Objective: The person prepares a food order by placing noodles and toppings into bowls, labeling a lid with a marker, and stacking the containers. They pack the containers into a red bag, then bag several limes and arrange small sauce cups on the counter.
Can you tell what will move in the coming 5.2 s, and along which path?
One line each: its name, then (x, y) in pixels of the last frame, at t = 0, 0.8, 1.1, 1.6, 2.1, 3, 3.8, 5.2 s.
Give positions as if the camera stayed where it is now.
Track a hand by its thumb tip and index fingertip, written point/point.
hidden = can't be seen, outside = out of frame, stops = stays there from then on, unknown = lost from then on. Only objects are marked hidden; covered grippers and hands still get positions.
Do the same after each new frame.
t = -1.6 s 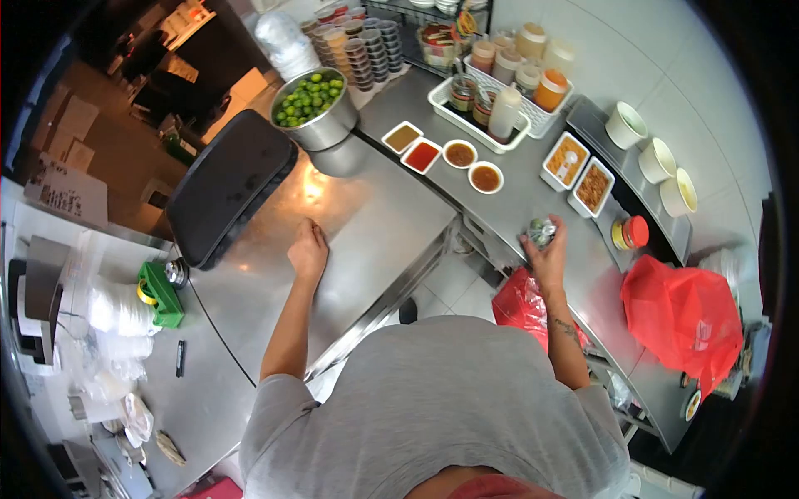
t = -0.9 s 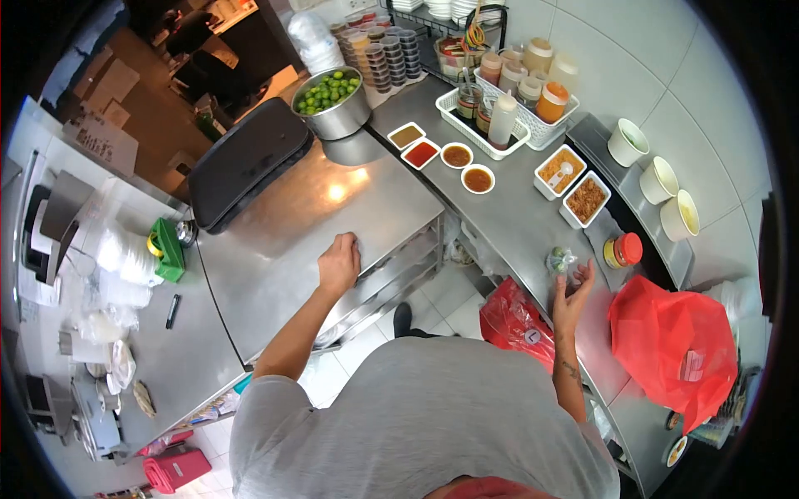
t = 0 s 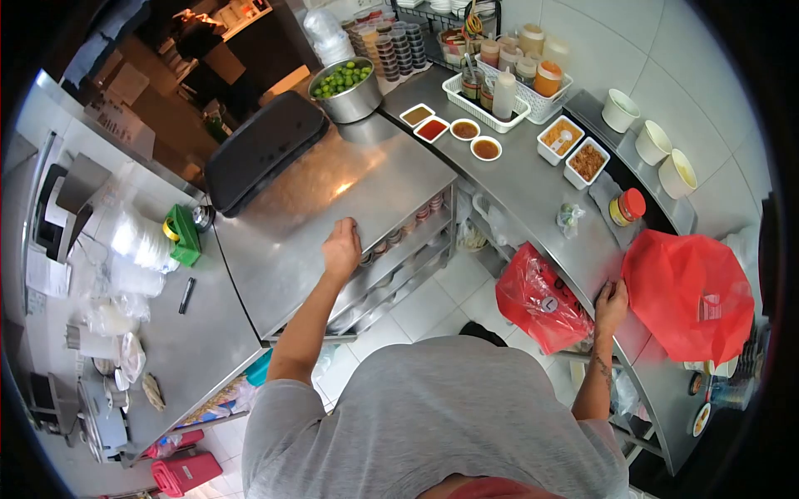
left hand: (353, 231)/(353, 225) (320, 272)/(318, 263) stops

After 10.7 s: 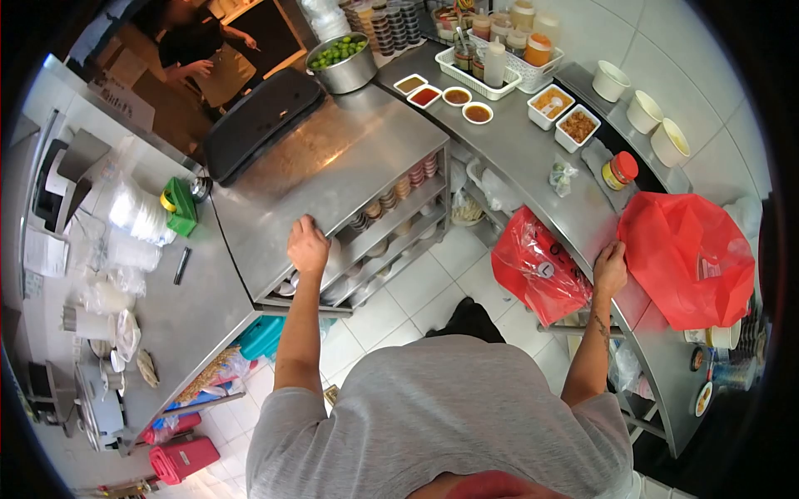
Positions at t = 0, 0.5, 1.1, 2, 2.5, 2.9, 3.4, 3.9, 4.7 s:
square dish of green-brown sauce: (409, 85) (409, 85) (409, 85) (409, 85) (409, 85) (409, 85) (413, 80) (420, 72) (422, 69)
left hand: (314, 228)/(312, 222) (324, 202)/(299, 177) (448, 256)/(451, 249) (420, 108)/(409, 98) (424, 99)/(416, 90) (419, 97)/(415, 90) (407, 94)/(396, 72) (416, 96)/(406, 68) (408, 106)/(406, 99)
right hand: (610, 244)/(615, 246) (610, 245)/(615, 246) (610, 246)/(614, 247) (578, 196)/(583, 190) (480, 127)/(493, 97) (473, 121)/(487, 93) (474, 120)/(488, 92) (477, 119)/(490, 93) (529, 167)/(544, 155)

